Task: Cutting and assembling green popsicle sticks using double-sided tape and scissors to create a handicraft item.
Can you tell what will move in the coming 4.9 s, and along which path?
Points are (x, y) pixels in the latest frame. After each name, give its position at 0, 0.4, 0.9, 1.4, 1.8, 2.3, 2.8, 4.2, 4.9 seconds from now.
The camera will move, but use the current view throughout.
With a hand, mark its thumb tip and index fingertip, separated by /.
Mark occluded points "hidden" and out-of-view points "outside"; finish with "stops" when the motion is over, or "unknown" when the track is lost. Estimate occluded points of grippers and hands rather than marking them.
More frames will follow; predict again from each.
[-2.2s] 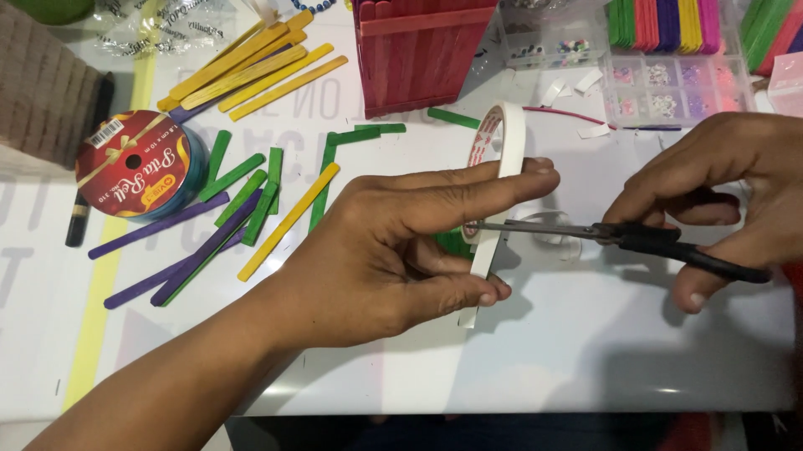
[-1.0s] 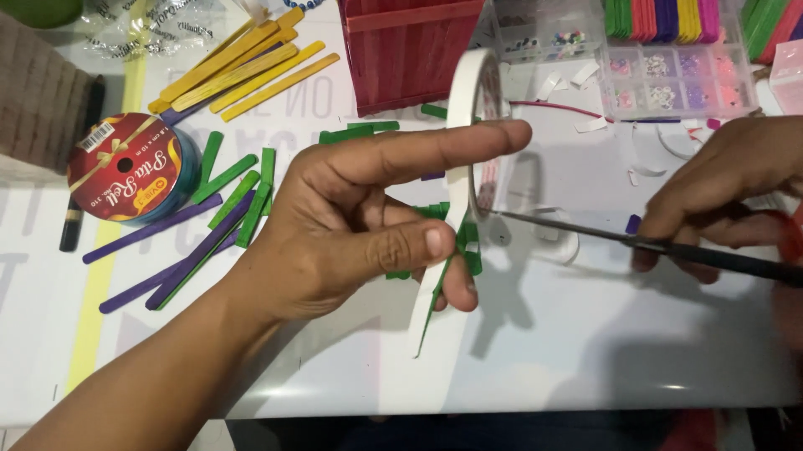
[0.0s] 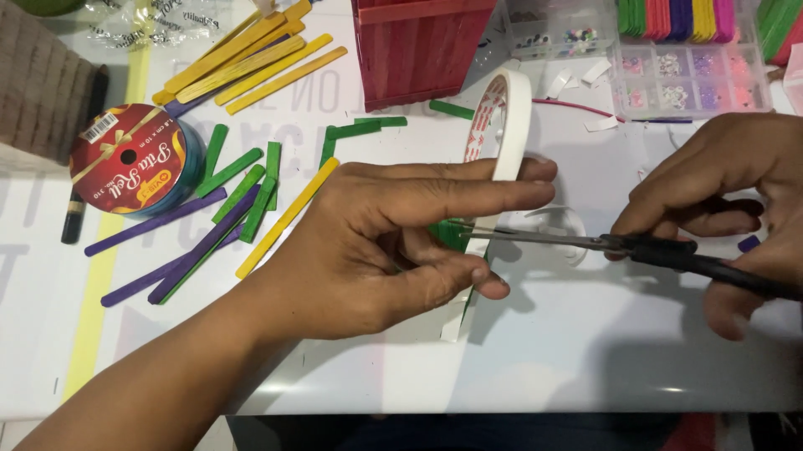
white double-sided tape roll: (499, 138) (485, 134) (475, 131) (475, 105) (472, 121) (482, 134) (574, 262) (630, 133) (630, 133)
black-handled scissors: (634, 247) (621, 241) (614, 240) (652, 233) (623, 139) (575, 154) (566, 146) stops
green popsicle stick with tape: (467, 294) (464, 285) (458, 288) (464, 276) (461, 275) (458, 287) (460, 366) (527, 244) (534, 224)
left hand: (486, 279)/(533, 193) (472, 256)/(524, 184) (484, 260)/(529, 188) (483, 257)/(522, 162) (474, 251)/(518, 161) (484, 267)/(529, 183) (470, 347)/(559, 322) (504, 265)/(506, 268) (510, 262)/(513, 262)
right hand: (701, 353)/(606, 254) (687, 335)/(601, 245) (645, 328)/(603, 252) (737, 326)/(614, 218) (646, 206)/(671, 134) (628, 214)/(633, 222) (585, 234)/(559, 225) (517, 243)/(520, 246) (516, 241)/(522, 238)

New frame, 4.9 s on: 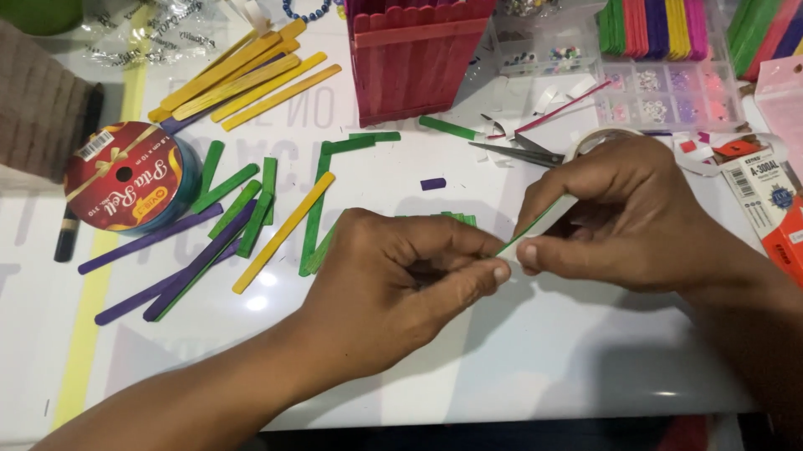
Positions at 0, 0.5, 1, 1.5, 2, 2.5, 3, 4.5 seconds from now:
green popsicle stick with tape: (524, 233) (522, 237) (520, 240) (515, 254) (507, 249) (511, 257) (511, 249) (530, 287)
left hand: (503, 270)/(506, 270) (497, 276)/(489, 293) (487, 272)/(501, 282) (511, 276)/(507, 294) (504, 273)/(513, 269) (501, 273)/(511, 258) (495, 268)/(513, 271) (527, 310)/(526, 299)
right hand: (508, 249)/(514, 246) (548, 208)/(557, 216) (549, 217)/(551, 221) (509, 251)/(515, 254) (515, 250)/(521, 232) (519, 296)/(517, 234) (512, 261)/(511, 230) (527, 275)/(530, 282)

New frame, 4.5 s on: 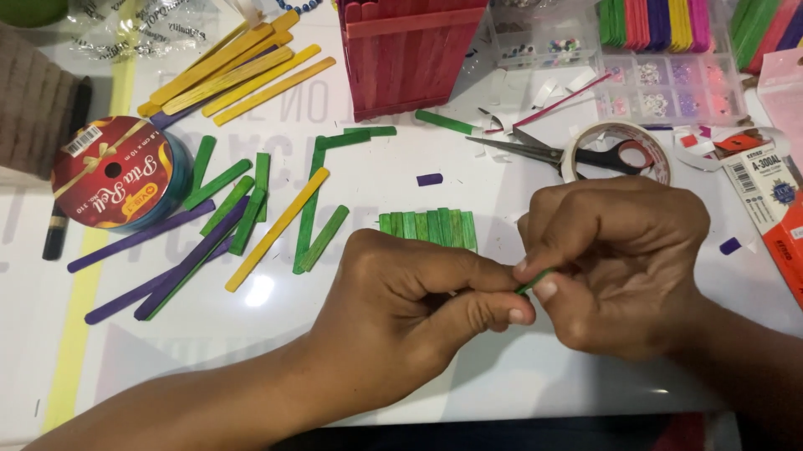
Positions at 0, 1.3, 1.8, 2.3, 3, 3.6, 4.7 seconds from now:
green popsicle stick with tape: (529, 284) (511, 239) (510, 240) (505, 243) (492, 255) (490, 256) (504, 260)
left hand: (527, 307)/(526, 297) (496, 254)/(509, 262) (499, 258)/(509, 266) (498, 255)/(503, 270) (494, 245)/(506, 268) (495, 246)/(506, 264) (501, 280)/(487, 311)
right hand: (527, 272)/(530, 279) (513, 233)/(503, 210) (519, 232)/(499, 217) (514, 227)/(497, 220) (513, 235)/(490, 209) (509, 232)/(508, 219) (508, 240)/(513, 261)

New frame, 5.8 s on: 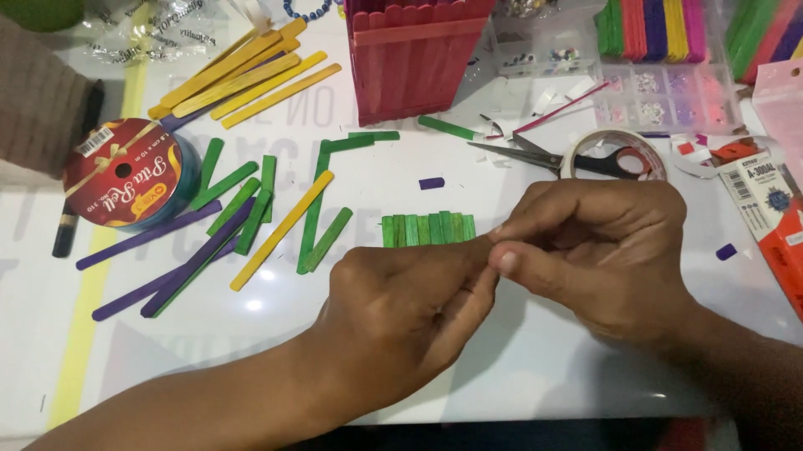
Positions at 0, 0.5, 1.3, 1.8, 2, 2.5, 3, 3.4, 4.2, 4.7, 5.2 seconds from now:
green popsicle stick with tape: hidden (500, 248) (505, 253) (495, 240) (503, 238) (502, 284) (486, 258) (474, 272) (505, 277) stops
left hand: (490, 271)/(497, 243) (490, 270)/(503, 273) (494, 278)/(500, 285) (488, 256)/(501, 261) (491, 260)/(491, 258) (479, 262)/(491, 258) (469, 252)/(467, 261) (462, 271)/(458, 271) (494, 264)/(484, 263) (482, 254)/(490, 262) (470, 254)/(489, 268)
right hand: (496, 253)/(499, 237) (500, 255)/(496, 230) (506, 250)/(497, 245) (506, 246)/(501, 228) (504, 248)/(507, 234) (493, 269)/(508, 277) (484, 253)/(505, 274) (478, 274)/(496, 298) (486, 260)/(500, 267) (492, 260)/(504, 268) (491, 264)/(501, 275)

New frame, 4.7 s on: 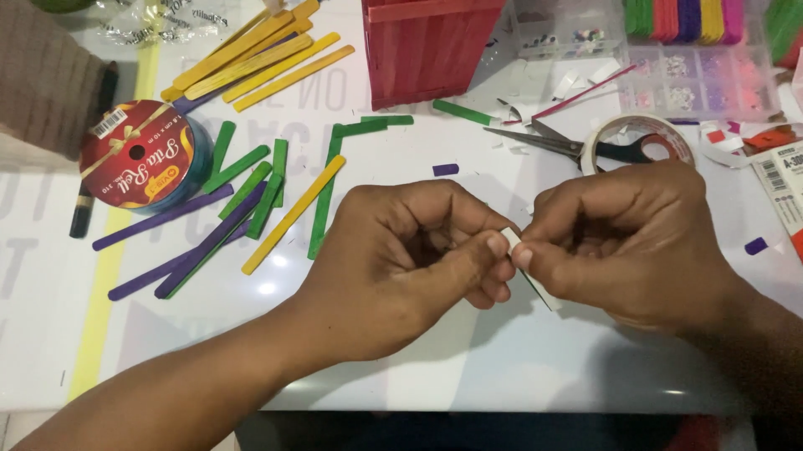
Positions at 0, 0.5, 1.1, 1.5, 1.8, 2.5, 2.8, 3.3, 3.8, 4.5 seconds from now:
green popsicle stick with tape: (529, 269) (527, 272) (516, 251) (563, 283) (524, 266) (527, 252) hidden hidden hidden (511, 287)
left hand: (503, 242)/(511, 251) (491, 242)/(509, 257) (498, 246)/(495, 263) (522, 285)/(541, 223) (516, 258)/(530, 229) (516, 264)/(520, 229) (509, 265)/(524, 245) (513, 269)/(532, 244) (505, 253)/(526, 233) (518, 258)/(528, 224)
right hand: (511, 249)/(524, 258) (510, 253)/(521, 264) (508, 246)/(514, 228) (538, 261)/(537, 268) (512, 254)/(538, 242) (517, 242)/(539, 243) (528, 250)/(549, 248) (532, 260)/(544, 255) (537, 256)/(554, 269) (557, 245)/(565, 230)

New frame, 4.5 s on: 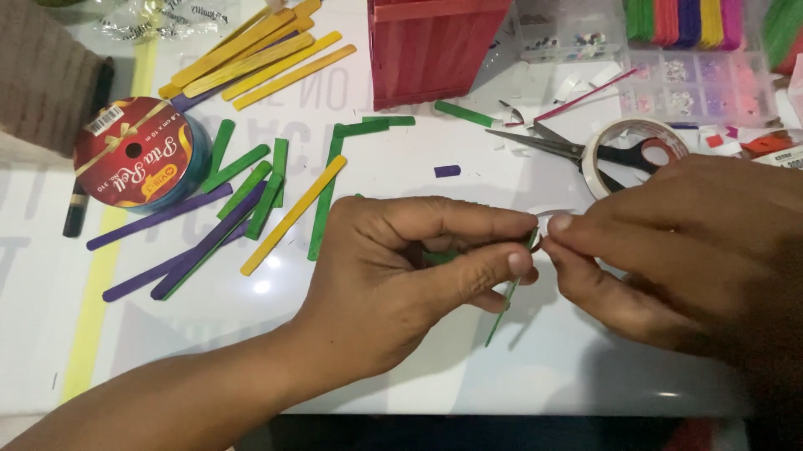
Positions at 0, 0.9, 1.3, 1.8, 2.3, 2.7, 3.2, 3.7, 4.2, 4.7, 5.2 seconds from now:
green popsicle stick with tape: (512, 288) (508, 266) (529, 247) (535, 268) (528, 265) (514, 259) (505, 218) (406, 116) (454, 170) (474, 178) (501, 161)
white tape backing strip: hidden hidden hidden hidden hidden (537, 258) (538, 234) (627, 141) hidden hidden hidden
left hand: (520, 259)/(529, 225) (525, 274)/(536, 214) (532, 280)/(538, 221) (516, 260)/(539, 243) (535, 284)/(536, 249) (530, 280)/(524, 246) (482, 231)/(474, 184) (352, 102)/(345, 68) (417, 144)/(409, 111) (452, 159)/(433, 147) (450, 161)/(443, 149)
right hand: (556, 246)/(565, 231) (518, 281)/(537, 255) (534, 239)/(549, 248) (539, 266)/(541, 262) (544, 257)/(552, 267) (544, 250)/(558, 267) (568, 236)/(573, 245) (651, 141)/(678, 149) (649, 111)/(663, 76) (522, 228)/(522, 213) (539, 184)/(555, 153)

